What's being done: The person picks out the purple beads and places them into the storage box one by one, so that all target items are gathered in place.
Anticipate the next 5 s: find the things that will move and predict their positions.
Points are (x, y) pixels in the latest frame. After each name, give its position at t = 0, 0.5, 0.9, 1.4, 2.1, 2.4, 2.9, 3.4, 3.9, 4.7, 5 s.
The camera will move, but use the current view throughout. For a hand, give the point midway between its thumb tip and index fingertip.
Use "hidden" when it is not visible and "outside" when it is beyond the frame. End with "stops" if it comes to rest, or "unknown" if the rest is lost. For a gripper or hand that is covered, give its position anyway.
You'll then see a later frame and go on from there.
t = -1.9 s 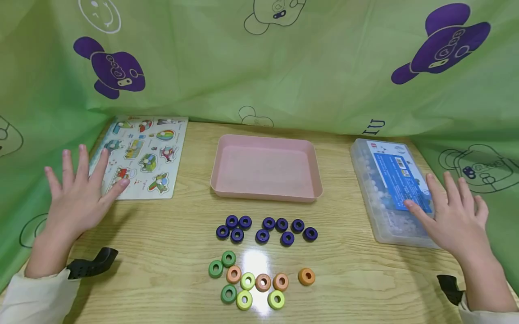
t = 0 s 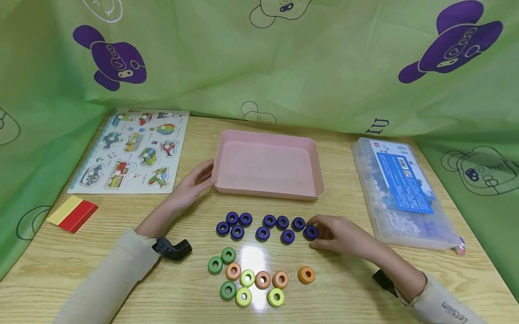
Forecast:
purple ring bead: (311, 232) (318, 222) (323, 186) (294, 189) stops
purple ring bead: (298, 224) (298, 224) (298, 224) (298, 224) (298, 224) (298, 224) (298, 223) (302, 209) (280, 187) (274, 190) (274, 190)
right hand: (313, 236) (320, 225) (325, 190) (297, 193) (304, 190) (313, 215) (301, 227) (305, 212) (284, 190) (286, 188) (300, 202)

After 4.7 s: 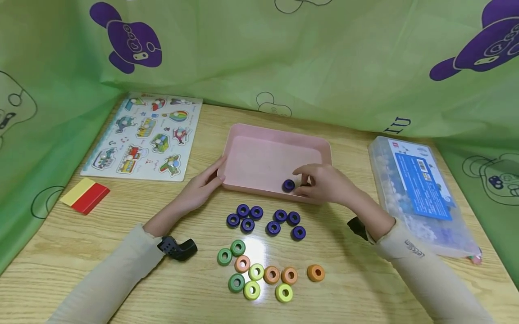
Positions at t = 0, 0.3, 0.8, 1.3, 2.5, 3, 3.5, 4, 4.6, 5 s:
purple ring bead: (298, 233) (298, 233) (298, 233) (296, 229) (271, 181) stops
purple ring bead: (293, 219) (293, 219) (293, 219) (293, 219) (293, 219) (293, 219) (293, 219) (294, 223) (268, 184) (254, 175)
right hand: (300, 184) (314, 200) (305, 240) (301, 233) (276, 184) (292, 188) (300, 218) (298, 227) (273, 187) (258, 178)

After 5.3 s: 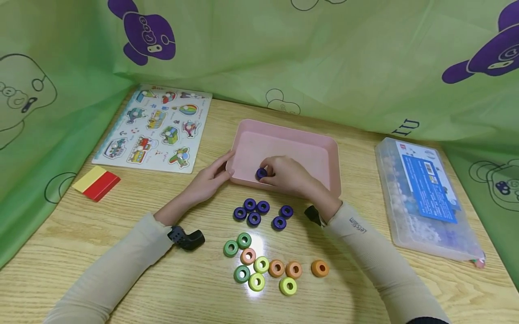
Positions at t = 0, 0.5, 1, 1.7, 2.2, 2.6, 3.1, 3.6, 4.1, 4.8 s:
purple ring bead: (286, 212) (286, 212) (286, 212) (269, 175) (247, 167) (244, 171) stops
purple ring bead: (279, 223) (279, 223) (279, 223) (279, 223) (279, 223) (279, 223) (279, 223) (279, 224) (296, 197) (315, 170)
right hand: (265, 175) (278, 192) (290, 216) (271, 179) (251, 169) (249, 170) (278, 199) (283, 230) (301, 201) (320, 173)

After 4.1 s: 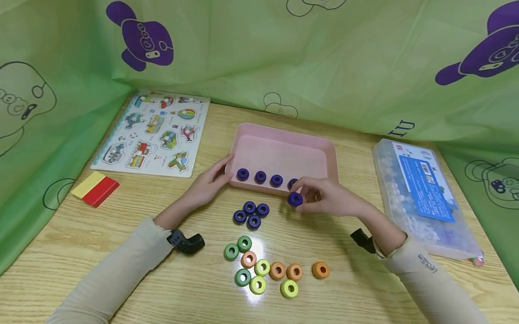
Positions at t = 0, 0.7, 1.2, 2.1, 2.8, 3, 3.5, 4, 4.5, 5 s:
purple ring bead: (295, 199) (314, 172) stops
purple ring bead: (262, 210) (262, 210) (262, 210) (262, 211) (298, 167) (297, 169) stops
purple ring bead: (254, 221) (254, 221) (254, 221) (254, 221) (254, 221) (254, 221) (254, 221) (254, 221) (258, 228) (281, 174)
right hand: (300, 202) (318, 175) (319, 170) (265, 214) (303, 171) (302, 170) (303, 170) (266, 208) (262, 233) (284, 179)

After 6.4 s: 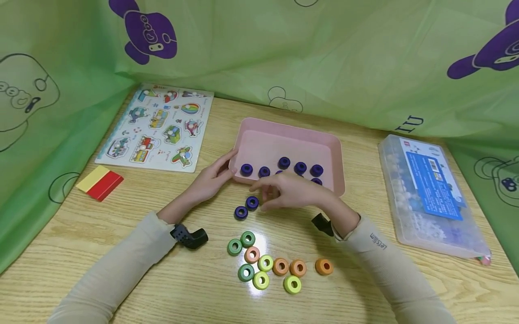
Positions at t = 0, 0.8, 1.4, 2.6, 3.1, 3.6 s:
purple ring bead: (251, 203) (266, 166) (269, 157) (267, 160) hidden hidden
purple ring bead: (241, 212) (241, 212) (241, 212) (240, 215) (253, 158) (250, 154)
right hand: (261, 200) (271, 170) (272, 158) (244, 220) (256, 162) (253, 157)

